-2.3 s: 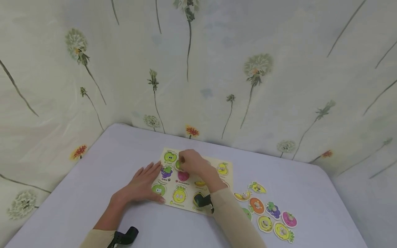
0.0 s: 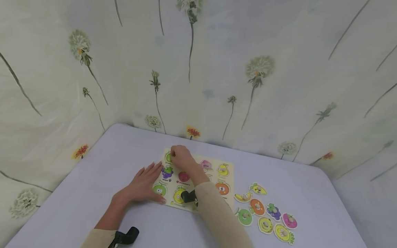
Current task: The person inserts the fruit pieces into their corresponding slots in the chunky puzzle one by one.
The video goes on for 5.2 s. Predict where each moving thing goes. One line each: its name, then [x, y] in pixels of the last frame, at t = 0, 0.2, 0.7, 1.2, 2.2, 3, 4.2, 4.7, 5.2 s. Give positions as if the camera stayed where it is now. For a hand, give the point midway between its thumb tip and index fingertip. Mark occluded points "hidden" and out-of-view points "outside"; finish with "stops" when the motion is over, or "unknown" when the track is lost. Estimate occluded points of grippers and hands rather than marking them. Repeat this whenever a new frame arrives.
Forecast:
right hand: [181, 156] [180, 155] [180, 155] [181, 155] [181, 157] [184, 159] [199, 162] [211, 164] [219, 165]

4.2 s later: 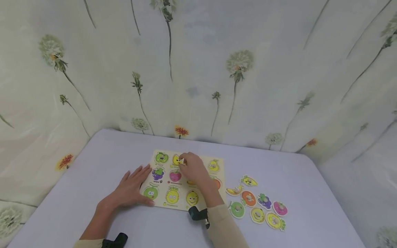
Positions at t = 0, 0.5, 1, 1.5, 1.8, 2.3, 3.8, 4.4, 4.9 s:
right hand: [188, 161] [200, 161] [208, 162] [216, 163] [225, 162] [237, 163] [255, 178] stops

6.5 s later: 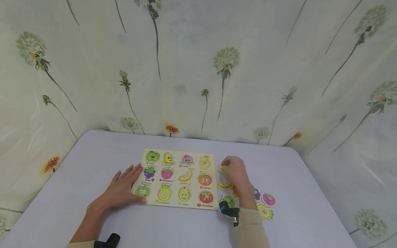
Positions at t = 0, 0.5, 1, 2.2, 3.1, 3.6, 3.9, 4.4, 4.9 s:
yellow mango puzzle piece: [222, 169] [218, 167] [213, 166] [197, 167] [185, 167] [182, 166] [180, 166] [178, 164] [174, 162]
right hand: [230, 165] [225, 163] [219, 162] [204, 165] [191, 166] [188, 165] [187, 163] [186, 161] [182, 160]

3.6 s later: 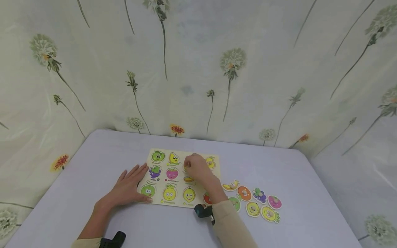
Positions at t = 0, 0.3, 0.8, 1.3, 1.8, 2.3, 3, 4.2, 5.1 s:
yellow mango puzzle piece: [187, 167] [185, 166] [184, 165] [179, 163] [176, 161] [174, 158] stops
right hand: [193, 165] [192, 164] [191, 162] [187, 160] [184, 159] [182, 157] [181, 157] [182, 158] [183, 159]

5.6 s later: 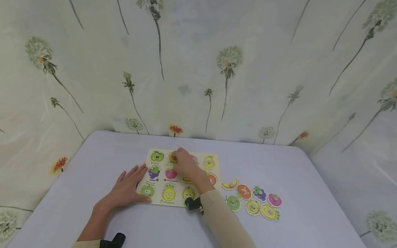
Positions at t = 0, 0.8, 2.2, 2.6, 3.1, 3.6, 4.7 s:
right hand: [181, 160] [184, 161] [197, 165] [202, 167] [208, 169] [210, 172] [218, 173]

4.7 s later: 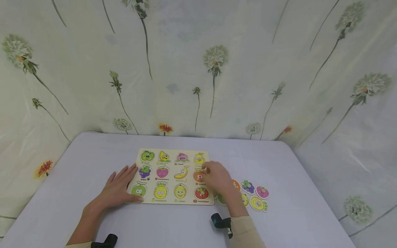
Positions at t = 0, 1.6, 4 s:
banana puzzle piece: hidden [218, 180] [205, 177]
right hand: [209, 170] [224, 177] [214, 174]

